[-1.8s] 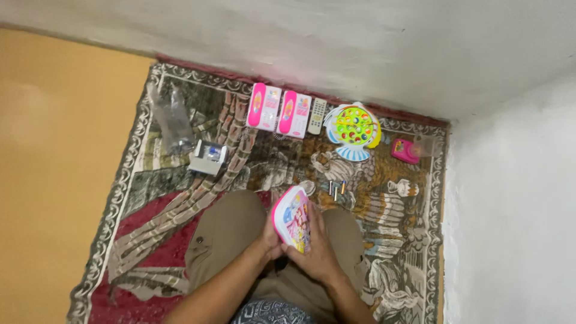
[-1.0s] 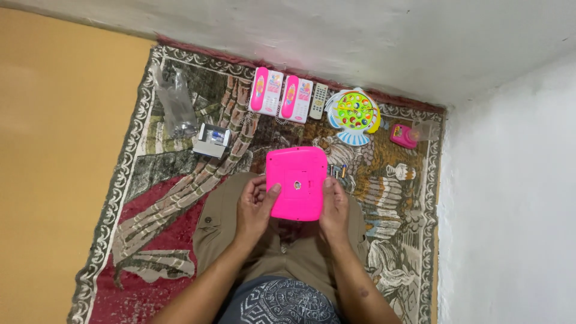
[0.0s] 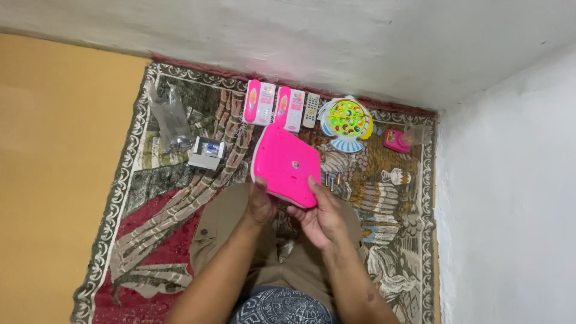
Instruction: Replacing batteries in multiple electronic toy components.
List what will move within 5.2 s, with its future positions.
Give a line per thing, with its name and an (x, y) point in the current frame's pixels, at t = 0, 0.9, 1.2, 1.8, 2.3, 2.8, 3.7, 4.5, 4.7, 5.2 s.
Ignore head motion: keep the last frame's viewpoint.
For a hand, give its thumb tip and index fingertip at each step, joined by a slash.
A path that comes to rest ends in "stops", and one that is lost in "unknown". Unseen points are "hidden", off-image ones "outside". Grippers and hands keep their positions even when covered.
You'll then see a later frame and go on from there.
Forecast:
pink and white toy laptop: (287, 167) (276, 187) (277, 187) (277, 189) (280, 190) (277, 177) (271, 171) (278, 168) (274, 170) (273, 177)
pink battery cover: (294, 168) (285, 183) (292, 181) (308, 176) (322, 179) hidden hidden (325, 175) stops
black AA battery: hidden hidden (285, 190) (283, 191) (280, 194) (277, 181) (269, 175) (286, 174) (282, 174) (285, 180)
black AA battery: hidden hidden (286, 180) (289, 183) (287, 186) (284, 173) (277, 167) (287, 165) (281, 165) (279, 171)
black AA battery: hidden hidden (285, 185) (285, 186) (283, 190) (280, 177) (272, 171) (284, 169) (279, 169) (278, 175)
left hand: (255, 175)/(276, 158) (271, 167)/(282, 164) (266, 165)/(281, 162) (249, 161)/(280, 159) (265, 175)/(275, 171) (251, 163)/(267, 162) (235, 153)/(261, 147) (272, 169)/(275, 165) (270, 165)/(272, 165) (271, 171)/(271, 171)
right hand: (315, 180)/(302, 179) (287, 196)/(289, 187) (293, 192)/(295, 184) (300, 184)/(298, 164) (326, 181)/(330, 169) (316, 167)/(319, 167) (296, 168)/(302, 165) (289, 176)/(302, 163) (282, 184)/(283, 178) (290, 183)/(290, 176)

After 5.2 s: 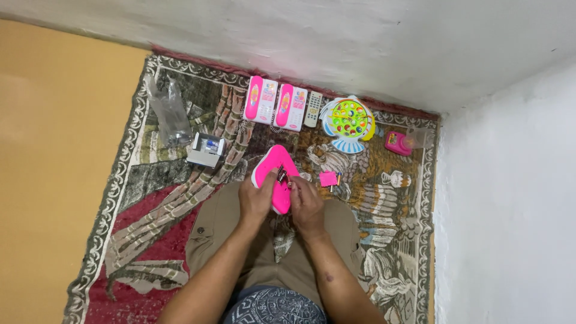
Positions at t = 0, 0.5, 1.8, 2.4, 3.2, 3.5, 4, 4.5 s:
pink and white toy laptop: (275, 178) (289, 176) (283, 164) (279, 167) (271, 171) (272, 170) (285, 174) (277, 195)
black AA battery: (288, 181) (317, 183) hidden hidden hidden hidden hidden hidden
black AA battery: (282, 172) (296, 172) (303, 178) (311, 173) hidden hidden hidden (297, 174)
black AA battery: (281, 176) (292, 176) hidden (284, 177) (268, 177) (267, 172) (280, 175) (276, 194)
left hand: (274, 172)/(274, 172) (281, 179)/(281, 172) (284, 177)/(280, 170) (275, 174)/(275, 168) (266, 166)/(262, 159) (249, 159)/(261, 160) (268, 153)/(278, 164) (271, 173)/(273, 189)
right hand: (293, 185)/(293, 178) (324, 175)/(324, 167) (292, 170)/(294, 167) (324, 164)/(308, 171) (309, 185)/(308, 183) (311, 172)/(310, 173) (284, 187)/(288, 180) (279, 210)/(279, 202)

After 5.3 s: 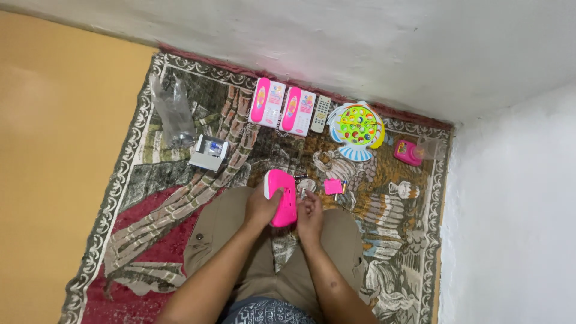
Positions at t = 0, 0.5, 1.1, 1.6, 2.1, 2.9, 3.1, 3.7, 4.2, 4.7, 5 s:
pink and white toy laptop: (281, 197) (265, 164) (262, 166) (263, 156) stops
black AA battery: (303, 200) (301, 204) (307, 201) hidden hidden (307, 188) (300, 186) (308, 136) (339, 169) (303, 182) (308, 174)
yellow wire battery tester with bulb: hidden hidden hidden hidden hidden hidden (360, 191) (353, 196) (370, 192) (338, 206) (340, 220)
left hand: (281, 189)/(274, 186) (262, 168)/(256, 166) (260, 172)/(256, 174) (277, 207)/(274, 198) (298, 200)/(304, 181) (308, 193)/(310, 187) (300, 187)/(306, 185) (311, 148)/(312, 135) (326, 164)/(343, 161) (297, 180)/(307, 166) (287, 171)/(308, 157)
right hand: (296, 202)/(303, 192) (302, 210)/(304, 205) (304, 205)/(310, 197) (352, 203)/(354, 200) (335, 209)/(345, 208) (359, 195)/(361, 192) (354, 191)/(353, 189) (335, 195)/(333, 200) (353, 190)/(351, 174) (379, 196)/(361, 194) (397, 210)/(378, 214)

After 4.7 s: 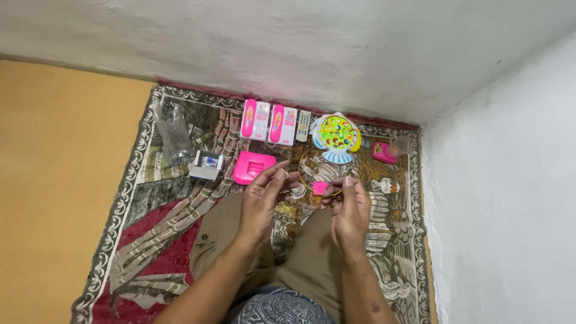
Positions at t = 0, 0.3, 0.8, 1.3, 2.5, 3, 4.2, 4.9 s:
black AA battery: (285, 176) (288, 167) (288, 164) (291, 166) (299, 172) (288, 166) (292, 167) (301, 203)
yellow wire battery tester with bulb: (317, 193) (317, 200) (308, 210) (308, 208) (315, 204) (298, 203) (289, 204) (303, 236)
left hand: (280, 173)/(287, 163) (271, 165)/(287, 155) (273, 163)/(288, 152) (282, 166)/(291, 154) (278, 172)/(300, 161) (261, 167)/(286, 155) (267, 169)/(289, 156) (295, 214)/(299, 217)
right hand: (349, 181)/(335, 182) (361, 186)/(347, 191) (350, 192)/(338, 197) (349, 191)/(336, 197) (345, 173)/(347, 161) (328, 176)/(333, 162) (324, 177)/(329, 163) (309, 199)/(308, 194)

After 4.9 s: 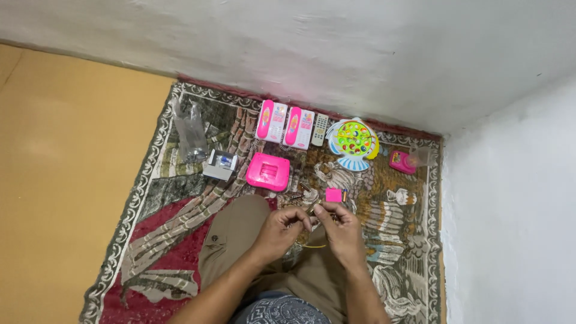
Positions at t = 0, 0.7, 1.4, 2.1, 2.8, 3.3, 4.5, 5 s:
pink and white toy laptop: (268, 172) (258, 178) (276, 169) (328, 147) (327, 178) (315, 163) (315, 170) (317, 171)
black AA battery: (311, 212) (343, 232) (337, 219) (351, 207) (365, 194) (354, 182) (325, 178) (326, 179)
yellow wire battery tester with bulb: (311, 246) (341, 224) (329, 221) (334, 234) (353, 253) (348, 249) hidden hidden
left hand: (303, 222)/(308, 226) (265, 184)/(265, 189) (274, 177)/(266, 175) (296, 153)/(307, 147) (305, 191)/(306, 176) (313, 195)/(303, 169) (315, 198)/(308, 179) (318, 197)/(310, 179)
right hand: (319, 209)/(318, 203) (339, 224)/(345, 223) (332, 218)/(340, 215) (348, 211)/(353, 206) (379, 192)/(373, 190) (366, 185)/(369, 178) (333, 171)/(339, 162) (331, 173)/(338, 165)

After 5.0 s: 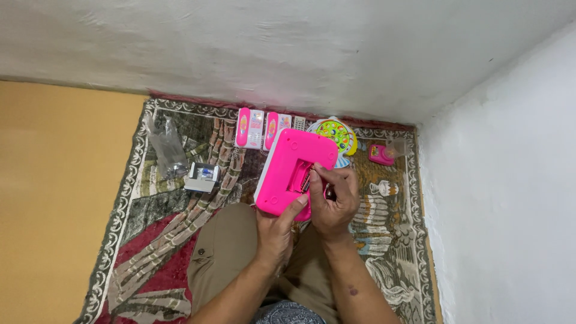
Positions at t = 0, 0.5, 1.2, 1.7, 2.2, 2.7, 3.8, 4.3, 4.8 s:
pink and white toy laptop: (296, 174) (295, 170) (292, 171) (258, 184) (258, 172) (255, 179) stops
black AA battery: (283, 199) (283, 199) (283, 199) (283, 199) (283, 199) (283, 199) (286, 209) (297, 167) (295, 172)
black AA battery: (308, 180) (306, 173) (303, 174) (265, 182) (264, 171) (259, 180) stops
yellow wire battery tester with bulb: hidden hidden hidden (330, 220) (322, 222) (320, 219) (319, 220) stops
left hand: (301, 199)/(292, 181) (301, 194)/(292, 176) (295, 194)/(288, 176) (261, 194)/(254, 187) (259, 179)/(251, 181) (262, 194)/(244, 202) (286, 213)/(288, 209) (282, 166)/(295, 161) (288, 173)/(290, 160)
right hand: (312, 174)/(318, 165) (309, 173)/(317, 163) (302, 178)/(308, 159) (337, 209)/(333, 208) (334, 219)/(335, 217) (329, 218)/(331, 216) (328, 219)/(328, 216) stops

